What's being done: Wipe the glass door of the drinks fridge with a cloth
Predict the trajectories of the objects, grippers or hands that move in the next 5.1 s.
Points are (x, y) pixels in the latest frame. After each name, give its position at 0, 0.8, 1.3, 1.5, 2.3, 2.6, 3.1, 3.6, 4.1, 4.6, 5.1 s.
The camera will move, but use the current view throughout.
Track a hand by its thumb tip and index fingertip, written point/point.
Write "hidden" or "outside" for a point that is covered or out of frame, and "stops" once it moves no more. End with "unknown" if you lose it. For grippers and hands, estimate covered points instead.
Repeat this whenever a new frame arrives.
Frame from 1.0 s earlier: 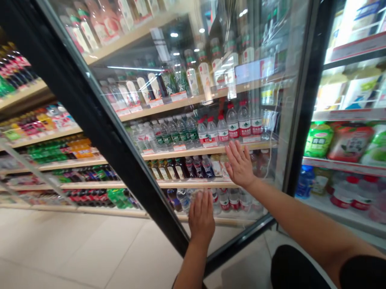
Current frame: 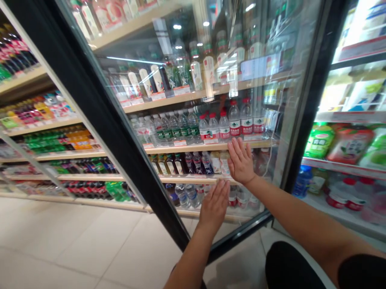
small beige cloth: (218, 189) (188, 199) (192, 192) (180, 167) (194, 164) (195, 167) (203, 164) (210, 147) (204, 130) (230, 103) (253, 101)
left hand: (223, 196)/(230, 184) (193, 205)/(195, 192) (197, 197)/(198, 183) (191, 182)/(191, 168) (200, 174)/(203, 158) (203, 176)/(206, 159) (218, 196)/(200, 170) (201, 177)/(192, 163) stops
right hand: (229, 159)/(229, 144) (229, 159)/(229, 144) (229, 159)/(230, 144) (229, 159)/(230, 144) (229, 159)/(230, 145) (230, 159)/(230, 146) (211, 180)/(204, 164) (211, 159)/(206, 141) (212, 145)/(202, 129) (234, 125)/(230, 106) (252, 124)/(253, 102)

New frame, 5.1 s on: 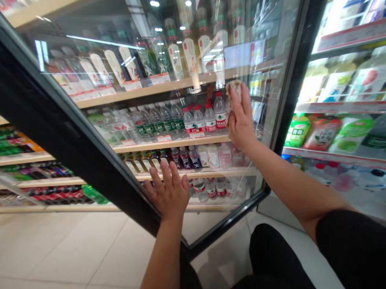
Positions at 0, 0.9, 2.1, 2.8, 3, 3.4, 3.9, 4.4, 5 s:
small beige cloth: (235, 93) (269, 104) (223, 147) (201, 177) (190, 146) (160, 141) (197, 140) (226, 136) (260, 117)
right hand: (236, 118)/(235, 94) (266, 117)/(273, 99) (223, 160)/(218, 148) (202, 181)/(188, 175) (195, 165)/(182, 153) (172, 162)/(153, 149) (201, 151)/(188, 138) (225, 145)/(221, 128) (255, 129)/(262, 110)

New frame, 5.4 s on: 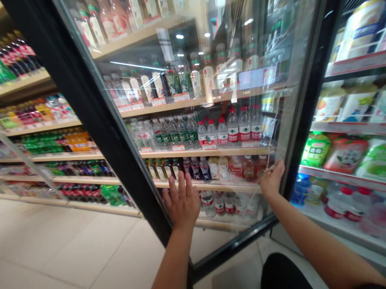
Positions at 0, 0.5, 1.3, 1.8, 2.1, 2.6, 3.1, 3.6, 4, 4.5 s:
small beige cloth: (273, 169) (257, 172) (214, 203) (204, 164) (191, 171) (193, 161) (204, 141) (218, 134) (240, 130) (259, 137)
right hand: (268, 170)/(280, 156) (250, 182)/(256, 166) (219, 207)/(205, 201) (207, 176)/(195, 163) (196, 180)/(184, 169) (199, 172)/(187, 162) (208, 161)/(197, 147) (222, 155)/(213, 139) (239, 151)/(234, 134) (253, 153)/(255, 135)

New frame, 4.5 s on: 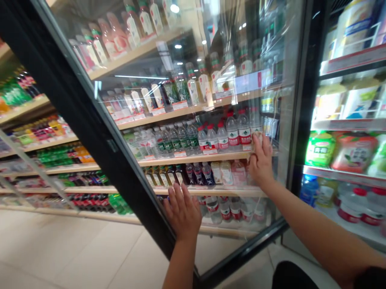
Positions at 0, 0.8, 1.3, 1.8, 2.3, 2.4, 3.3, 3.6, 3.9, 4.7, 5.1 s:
small beige cloth: (258, 140) (279, 128) (233, 128) (184, 160) (166, 178) (166, 165) (207, 136) (211, 161) (234, 148) (274, 134) (282, 150)
right hand: (253, 157)/(253, 139) (273, 138)/(280, 121) (233, 150)/(228, 130) (193, 173)/(176, 163) (174, 186)/(154, 183) (179, 171)/(157, 169) (213, 156)/(200, 142) (219, 167)/(205, 156) (234, 161)/(226, 147) (269, 148)/(274, 129) (278, 156)/(286, 140)

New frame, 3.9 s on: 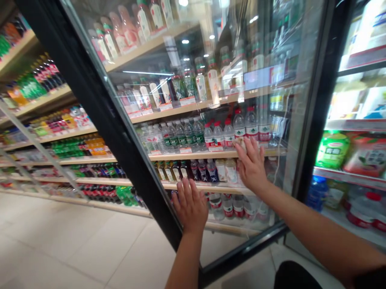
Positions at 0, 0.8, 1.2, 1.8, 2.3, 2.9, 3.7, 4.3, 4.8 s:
small beige cloth: (242, 145) (284, 133) (291, 150) (270, 167) (236, 180) (216, 223) (252, 187) (276, 181) (281, 163)
right hand: (242, 159)/(235, 143) (278, 147)/(285, 128) (287, 156)/(297, 140) (262, 180)/(269, 163) (237, 192)/(231, 178) (220, 231)/(208, 229) (250, 198)/(248, 184) (270, 188)/(276, 171) unknown

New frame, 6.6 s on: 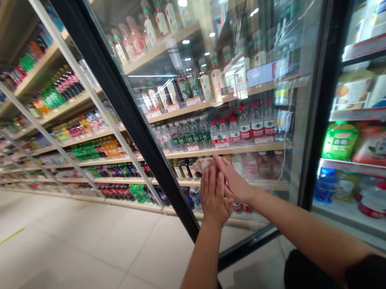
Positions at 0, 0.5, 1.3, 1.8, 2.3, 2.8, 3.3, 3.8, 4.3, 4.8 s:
small beige cloth: (204, 166) (193, 144) (209, 154) (217, 192) (211, 186) (215, 169) (204, 158) (191, 134) (228, 127) (215, 150)
left hand: (229, 199)/(219, 178) (207, 158)/(201, 141) (219, 169)/(224, 156) (219, 203)/(225, 192) (217, 194)/(220, 182) (223, 181)/(225, 168) (217, 174)/(218, 159) (209, 154)/(210, 136) (231, 140)/(237, 122) (221, 164)/(226, 149)
right hand: (219, 180)/(219, 158) (240, 169)/(239, 156) (245, 174)/(243, 161) (235, 162)/(238, 146) stops

